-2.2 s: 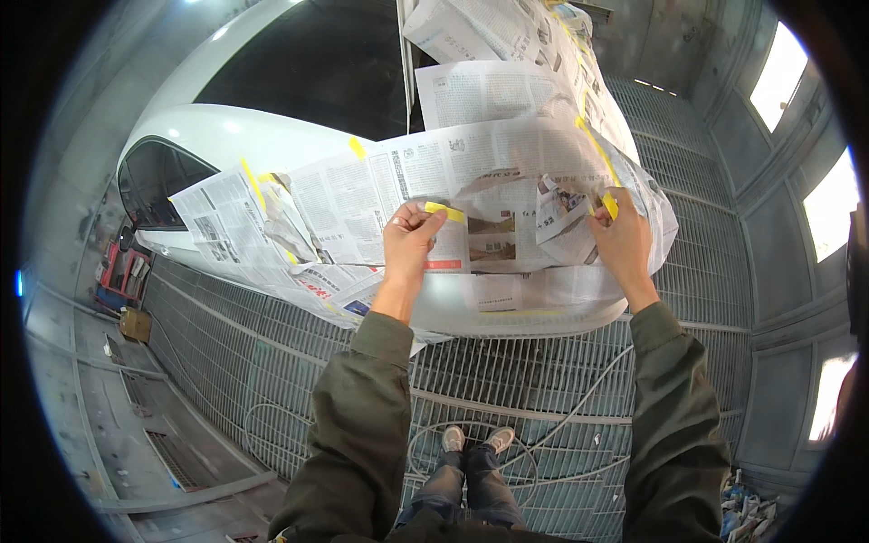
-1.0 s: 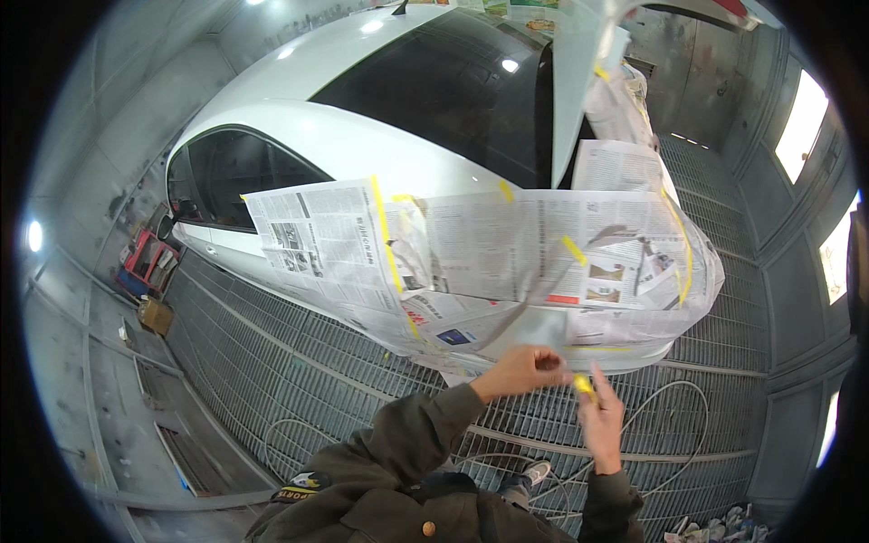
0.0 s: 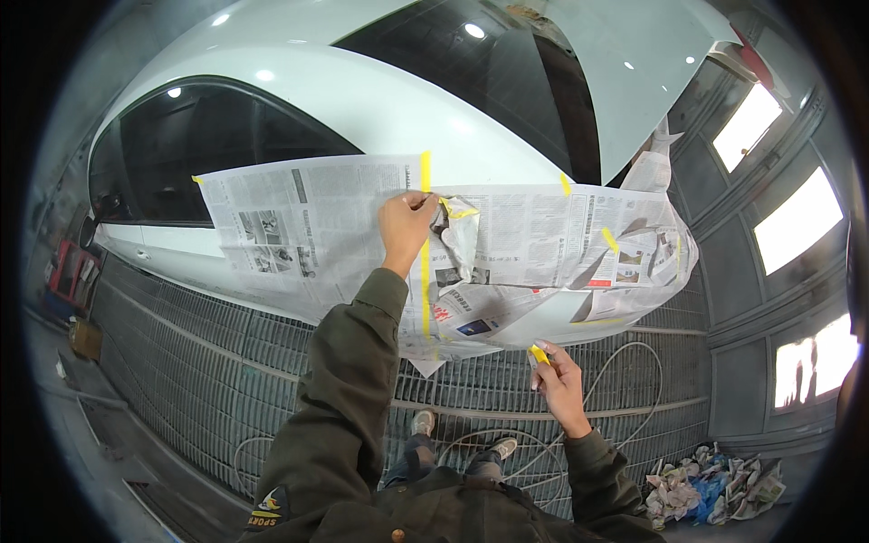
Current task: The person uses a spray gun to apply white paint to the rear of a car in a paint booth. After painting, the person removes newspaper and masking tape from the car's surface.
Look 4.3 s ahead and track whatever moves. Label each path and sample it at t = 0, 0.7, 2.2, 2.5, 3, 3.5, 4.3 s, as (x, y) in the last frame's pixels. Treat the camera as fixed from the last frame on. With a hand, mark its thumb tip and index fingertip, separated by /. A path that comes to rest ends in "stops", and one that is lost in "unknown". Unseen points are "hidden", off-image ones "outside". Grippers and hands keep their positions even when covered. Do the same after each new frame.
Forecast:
yellow masking tape roll: (540, 358) (509, 338) (474, 327) (488, 409) (518, 449) (532, 448) (538, 443)
newspaper sheet with taped edge: (627, 301) (627, 301) (627, 301) (627, 301) (627, 301) (633, 298) (649, 298)
short piece of yellow masking tape: hidden hidden (444, 273) (471, 290) stops
left hand: (435, 198)/(428, 202) (468, 298)/(464, 303) (427, 274)/(433, 277) (499, 322)/(499, 318) (559, 320)/(547, 322) (563, 323)/(555, 327) (639, 276)/(637, 279)
right hand: (540, 365)/(536, 342) (511, 346)/(520, 304) (490, 316)/(477, 323) (500, 394)/(491, 393) (528, 439)/(523, 437) (541, 441)/(537, 437) (546, 437)/(542, 434)

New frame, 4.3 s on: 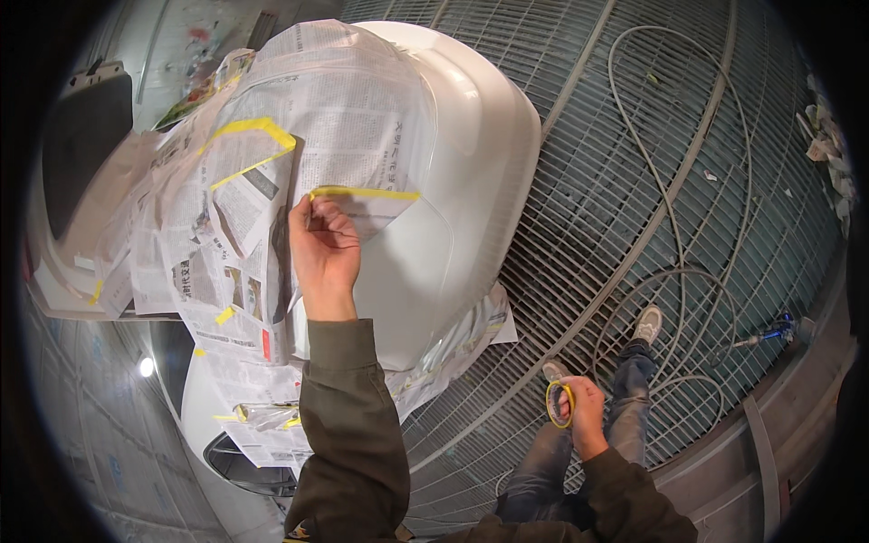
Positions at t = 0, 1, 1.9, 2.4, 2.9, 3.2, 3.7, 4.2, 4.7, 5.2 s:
yellow masking tape roll: (559, 403) (553, 404) (381, 166) (382, 162) (355, 191) (378, 146) (598, 289) (613, 418) (572, 524) outside
newspaper sheet with taped edge: (358, 156) (353, 170) (322, 146) (321, 141) (331, 146) (337, 128) (354, 136) (367, 151) stops
short piece of yellow masking tape: hidden hidden hidden hidden (327, 219) (329, 186) (324, 186) (336, 172) (331, 197) (331, 197)
left hand: (304, 197)/(311, 198) (330, 231)/(289, 200) (300, 232)/(281, 225) (328, 216)/(335, 198) (359, 210)/(357, 209) (348, 190)/(350, 203) (356, 178)/(355, 201) (333, 178)/(317, 191) (444, 404)/(442, 386) (431, 476)/(431, 465)
right hand: (572, 379)/(561, 383) (563, 379)/(553, 384) (366, 201)/(344, 176) (370, 200)/(341, 156) (363, 214)/(336, 183) (366, 166)/(381, 157) (595, 242)/(587, 262) (621, 410)/(607, 411) (571, 528)/(584, 514) outside

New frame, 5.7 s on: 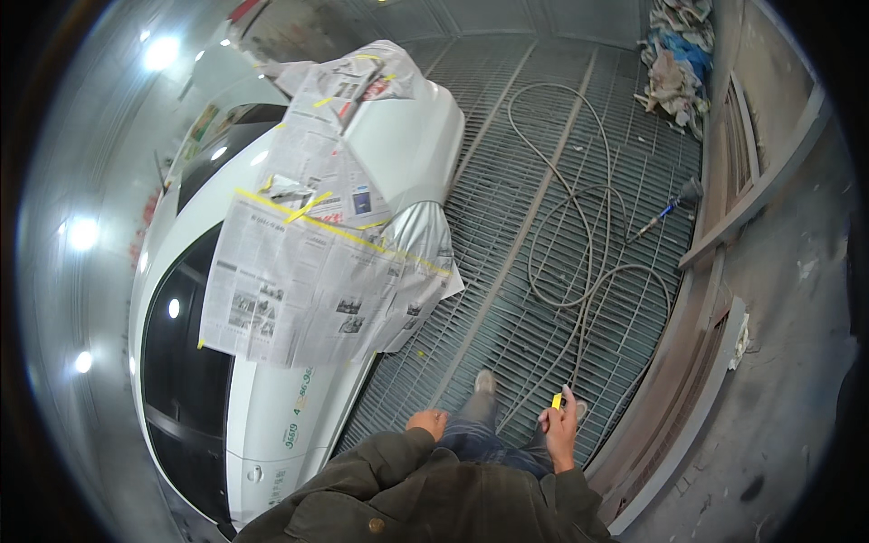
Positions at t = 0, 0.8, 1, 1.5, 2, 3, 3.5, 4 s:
yellow masking tape roll: (558, 403) (439, 503) (423, 518) outside outside outside (514, 487) (581, 331)
left hand: (443, 413)/(437, 419) (372, 462)/(367, 459) (351, 466)/(353, 465) (372, 530)/(382, 528) outside/(399, 542) (408, 516)/(415, 513) (422, 475)/(423, 482) (461, 403)/(458, 410)
right hand: (555, 406)/(563, 385) (424, 503)/(424, 499) (410, 517)/(408, 514) outside outside (435, 537)/(434, 539) (501, 483)/(497, 485) (569, 332)/(568, 345)

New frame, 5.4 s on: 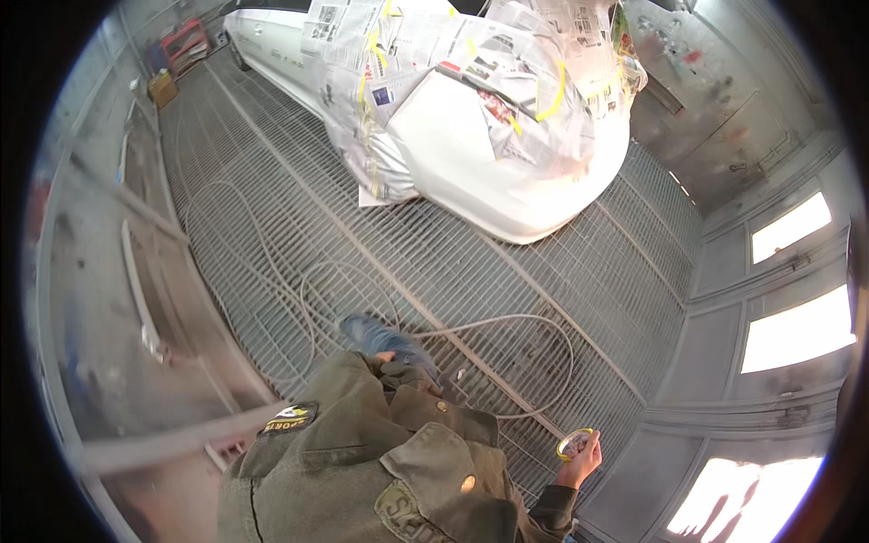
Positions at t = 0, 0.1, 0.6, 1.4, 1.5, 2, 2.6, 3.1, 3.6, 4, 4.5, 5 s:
yellow masking tape roll: (576, 445) (592, 469) (650, 463) (702, 395) (699, 401) (674, 441) (666, 423) (692, 383) (709, 308) hidden hidden hidden
left hand: (390, 363)/(385, 360) (425, 393)/(419, 390) (518, 426)/(510, 423) (584, 452)/(581, 454) (589, 464)/(588, 465) (592, 496)/(595, 491) (554, 499)/(557, 497) (601, 460)/(599, 464) (637, 350)/(635, 358) (651, 258)/(649, 265) (666, 215)/(666, 221) (665, 180)/(666, 184)
right hand: (599, 436)/(583, 447) (615, 456)/(601, 467) (667, 448)/(658, 448) (700, 382)/(703, 391) (695, 390)/(700, 398) (664, 440)/(667, 443) (659, 430)/(658, 428) (689, 383)/(690, 386) (706, 305)/(705, 312) (703, 287)/(701, 294) (689, 236)/(687, 251) (689, 186)/(691, 192)

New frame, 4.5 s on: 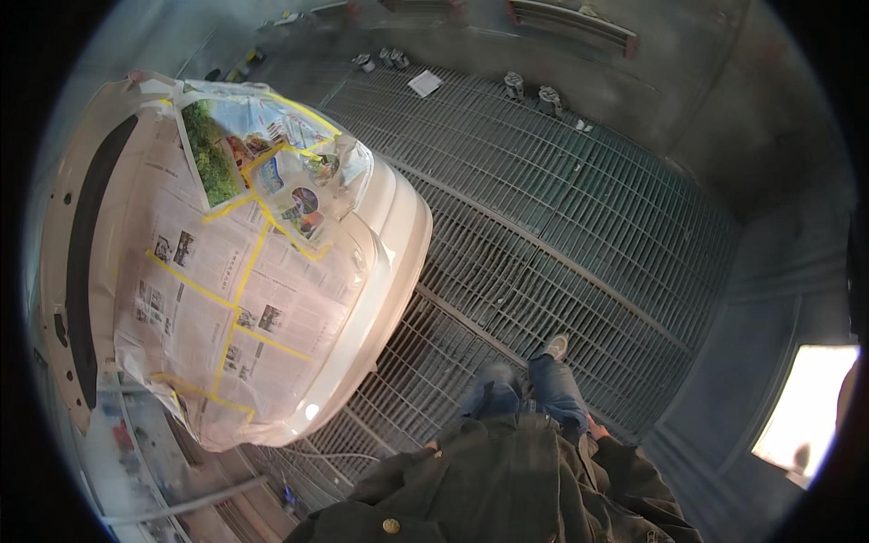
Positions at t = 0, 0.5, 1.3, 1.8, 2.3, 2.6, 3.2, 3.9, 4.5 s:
long strip of yellow masking tape: hidden (298, 121) (298, 121) (298, 121) (298, 121) (298, 121) (298, 119) (291, 99) (272, 68)
left hand: (443, 438)/(447, 443) (502, 336)/(507, 341) (416, 164)/(419, 175) (391, 145)/(396, 158) (364, 176)/(376, 187) (355, 180)/(368, 185) (356, 178)/(366, 177) (319, 152)/(325, 159) (238, 70)/(241, 73)
right hand: (580, 416)/(583, 429) (626, 286)/(631, 299) (562, 80)/(570, 85) (494, 61)/(503, 63) (450, 35)/(459, 33) (426, 31)/(436, 29) (424, 33)/(435, 30) (429, 34)/(437, 33) (428, 44)/(436, 43)

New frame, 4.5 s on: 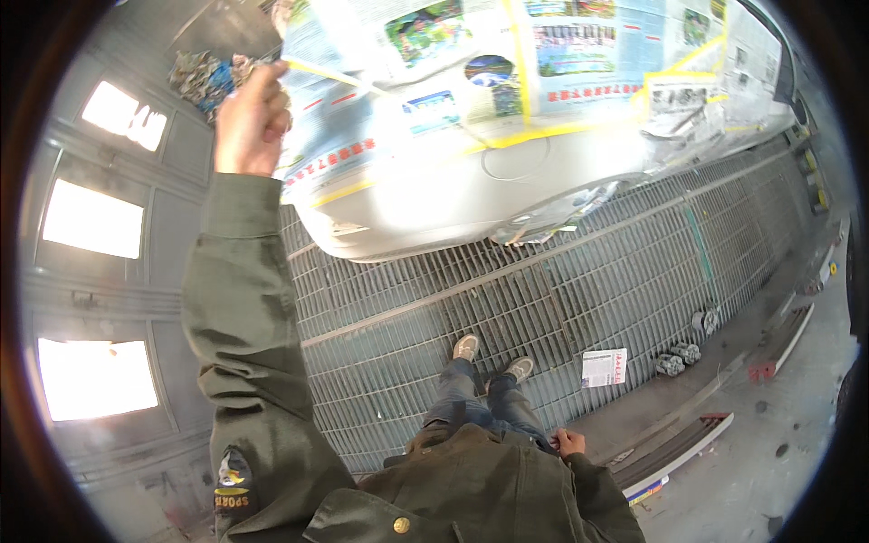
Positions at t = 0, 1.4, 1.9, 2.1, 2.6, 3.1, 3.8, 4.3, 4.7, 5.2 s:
long strip of yellow masking tape: (455, 125) hidden hidden hidden (689, 428) (631, 500) (576, 450) (563, 437) stops
right hand: (558, 429)/(551, 438) (555, 416)/(548, 422) (554, 418)/(546, 425) (546, 423)/(537, 431) (519, 443)/(506, 445) (446, 454)/(433, 447) (384, 489)/(376, 490) (416, 488)/(410, 493) (439, 485)/(433, 491) (468, 482)/(461, 488)

